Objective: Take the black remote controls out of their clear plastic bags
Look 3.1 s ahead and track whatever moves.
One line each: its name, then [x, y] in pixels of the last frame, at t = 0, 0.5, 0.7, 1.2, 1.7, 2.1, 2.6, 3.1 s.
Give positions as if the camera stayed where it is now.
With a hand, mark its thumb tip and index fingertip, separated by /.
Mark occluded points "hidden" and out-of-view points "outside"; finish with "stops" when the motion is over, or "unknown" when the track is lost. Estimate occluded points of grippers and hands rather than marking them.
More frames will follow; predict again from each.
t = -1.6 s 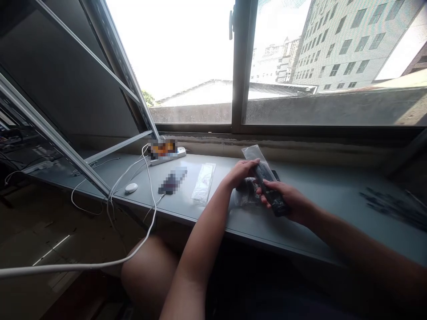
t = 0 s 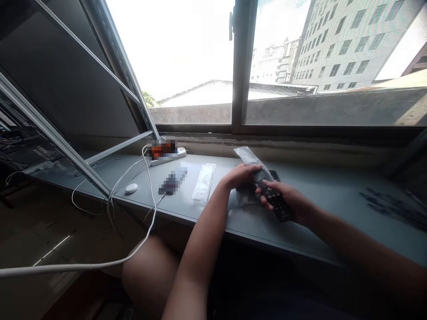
clear plastic bag: [258, 167] [254, 165] [254, 168] [250, 161] [253, 162] [253, 163] [254, 163] [239, 163]
left hand: [264, 166]/[263, 171] [265, 166]/[263, 174] [263, 164]/[262, 171] [253, 153]/[253, 159] [261, 160]/[264, 161] [259, 158]/[261, 161] [252, 153]/[256, 158] [220, 149]/[220, 149]
right hand: [262, 183]/[259, 186] [262, 182]/[259, 190] [262, 182]/[259, 190] [262, 182]/[259, 185] [266, 178]/[262, 170] [266, 178]/[261, 169] [266, 177]/[261, 172] [262, 183]/[256, 178]

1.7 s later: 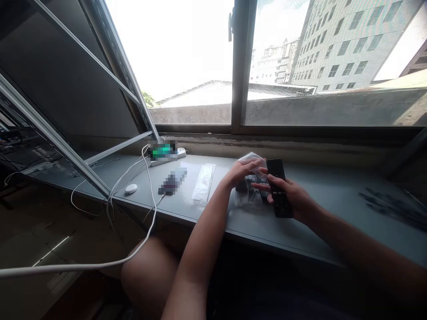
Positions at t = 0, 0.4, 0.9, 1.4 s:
clear plastic bag: [253, 162] [253, 163] [253, 163] [239, 163]
left hand: [261, 161]/[264, 161] [259, 158]/[261, 161] [252, 154]/[255, 158] [220, 149]/[220, 149]
right hand: [266, 178]/[261, 170] [266, 178]/[261, 169] [266, 177]/[261, 172] [262, 183]/[256, 178]

